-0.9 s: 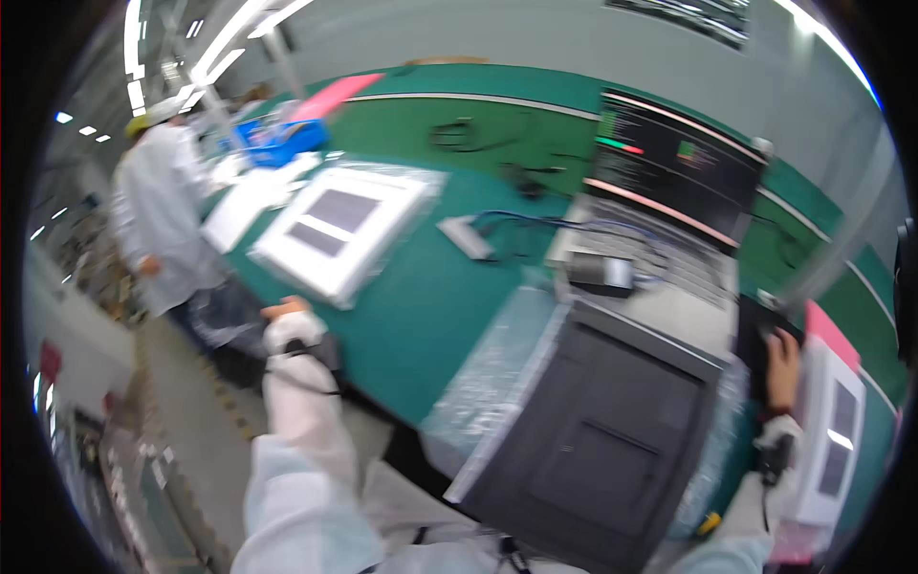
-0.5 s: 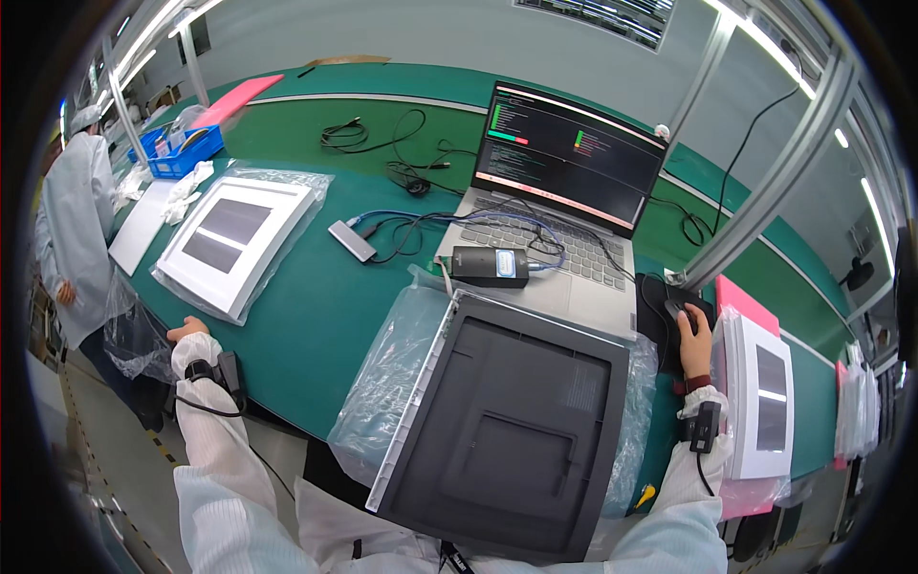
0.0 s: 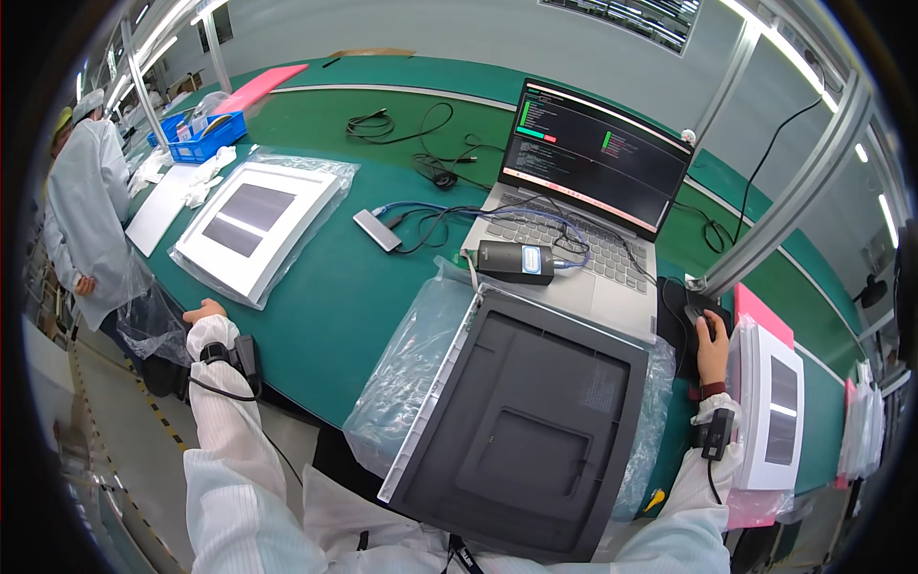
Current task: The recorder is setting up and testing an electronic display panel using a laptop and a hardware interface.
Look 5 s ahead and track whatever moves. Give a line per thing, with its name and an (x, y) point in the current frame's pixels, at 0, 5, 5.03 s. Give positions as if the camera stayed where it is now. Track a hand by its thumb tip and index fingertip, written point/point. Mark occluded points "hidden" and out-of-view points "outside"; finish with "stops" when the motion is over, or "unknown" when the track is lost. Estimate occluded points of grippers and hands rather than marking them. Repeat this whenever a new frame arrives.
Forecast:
left hand: (207, 304)/(198, 316) (221, 292)/(199, 315) (215, 293)/(195, 315)

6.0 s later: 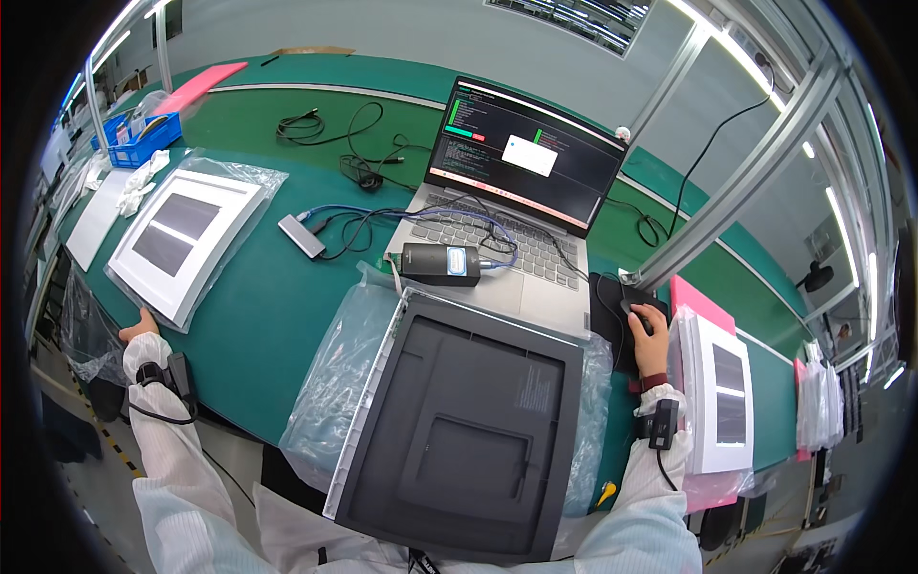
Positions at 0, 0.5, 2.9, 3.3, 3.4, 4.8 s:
black computer mouse: (640, 317) (635, 311) hidden (625, 305) hidden (637, 326)
left hand: (143, 308)/(127, 332) (143, 301)/(127, 329) (393, 303)/(403, 293) (395, 290)/(401, 281) (381, 285)/(388, 276) (314, 385)/(306, 336)

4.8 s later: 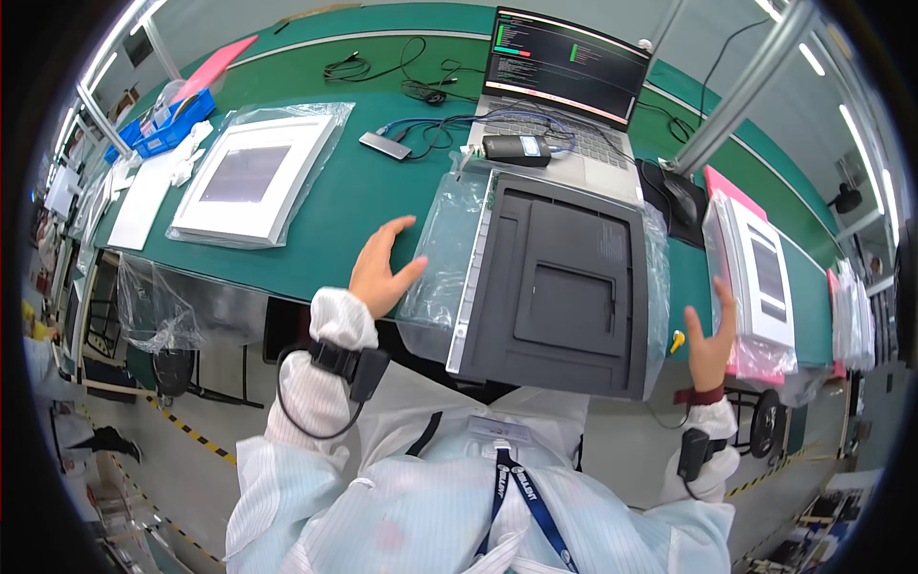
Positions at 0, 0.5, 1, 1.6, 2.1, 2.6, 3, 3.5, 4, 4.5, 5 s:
left hand: (422, 262)/(408, 222) (457, 382)/(455, 323) (478, 383)/(479, 310) (472, 389)/(480, 320) (469, 386)/(472, 320) (464, 386)/(467, 319) (466, 384)/(467, 319) (467, 379)/(467, 332) (424, 337)/(419, 380) (418, 330)/(416, 352) (437, 236)/(420, 266)
right hand: (695, 308)/(716, 280) (635, 402)/(665, 374) (623, 368)/(644, 342) (620, 377)/(641, 347) (620, 374)/(638, 342) (616, 372)/(634, 340) (613, 372)/(631, 344) (643, 374)/(644, 367) (615, 370)/(615, 385) (613, 367)/(616, 382) (625, 380)/(617, 394)

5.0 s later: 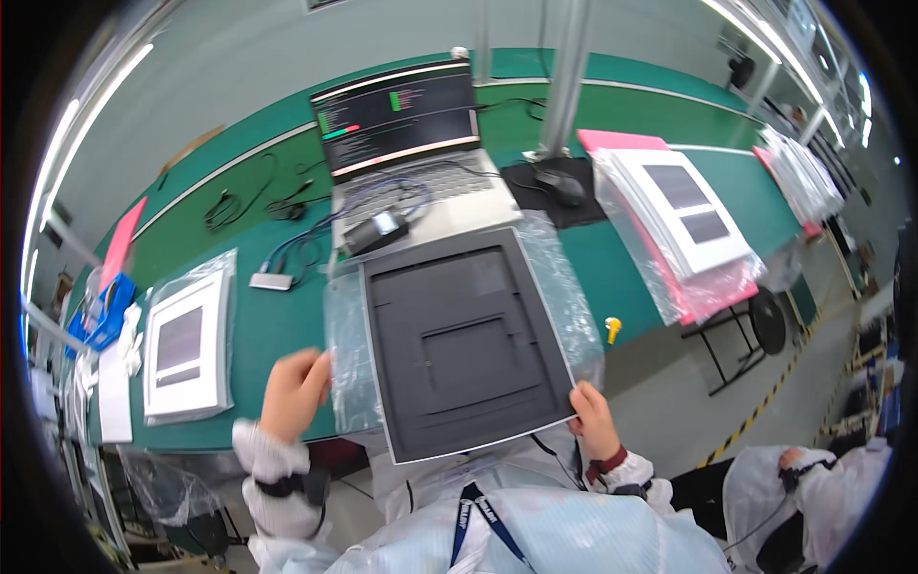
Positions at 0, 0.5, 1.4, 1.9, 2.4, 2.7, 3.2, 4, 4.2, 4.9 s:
white display panel with black back: (462, 344) (464, 345) (462, 348) (456, 348) (454, 347) (461, 345) (455, 347) (462, 353) (455, 348) (425, 203)
left hand: (325, 359)/(327, 388) (363, 273)/(356, 300) (363, 276)/(354, 304) (362, 279)/(355, 307) (361, 280)/(352, 307) (356, 273)/(345, 298) (344, 264)/(335, 292) (340, 262)/(333, 290) (332, 254)/(338, 283) (334, 248)/(360, 259)
right hand: (570, 389)/(571, 404) (580, 391)/(576, 415) (580, 303)/(578, 272) (490, 290)/(491, 243) (482, 280)/(489, 240) (515, 289)/(519, 227) (486, 451)/(506, 421) (487, 448)/(511, 435) (497, 449)/(534, 424) (513, 74)/(578, 96)

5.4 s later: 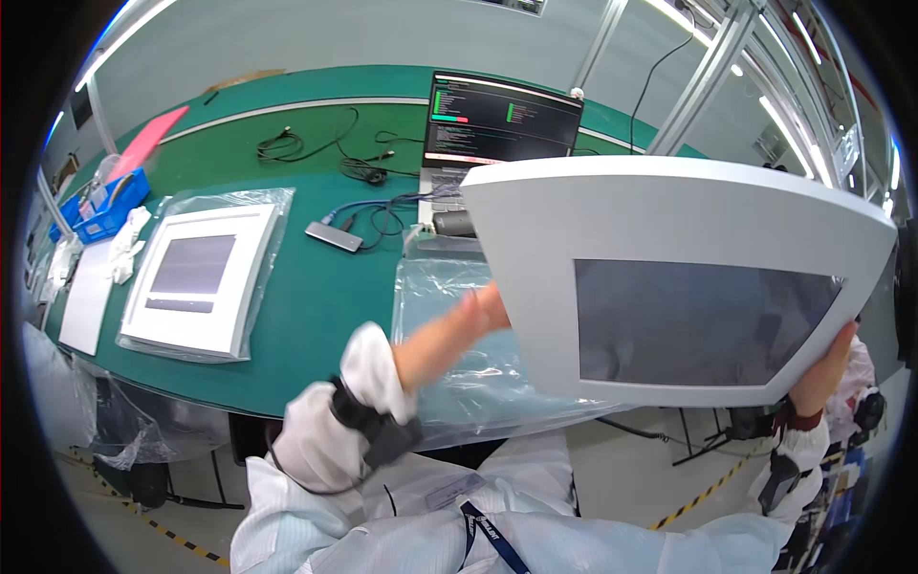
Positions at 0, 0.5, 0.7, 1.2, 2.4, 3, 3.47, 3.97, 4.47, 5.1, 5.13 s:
white display panel with black back: (681, 294) (547, 343) (525, 342) (528, 338) (521, 343) (521, 343) (522, 344) (509, 341) (527, 361) (662, 346) (667, 341)
clear plastic bag: (480, 366) (480, 366) (480, 366) (480, 366) (480, 366) (557, 447) (571, 435) (549, 444) (570, 470) (723, 420) (725, 413)
left hand: (470, 286)/(517, 270) (431, 337)/(440, 320) (415, 323)/(437, 324) (417, 315)/(436, 321) (360, 435)/(374, 443) (396, 453)/(401, 460) (411, 395)/(402, 397) (405, 348)/(407, 343) (417, 369)/(422, 345) (635, 294)/(635, 290) (648, 284)/(649, 278)
right hand: (849, 326)/(826, 309) (649, 323)/(635, 340) (612, 328)/(611, 341) (598, 328)/(609, 324) (634, 420)/(616, 417) (622, 412)/(617, 414) (630, 367)/(625, 373) (611, 349)/(606, 351) (636, 364)/(630, 344) (734, 409)/(731, 395) (737, 409)/(734, 395)

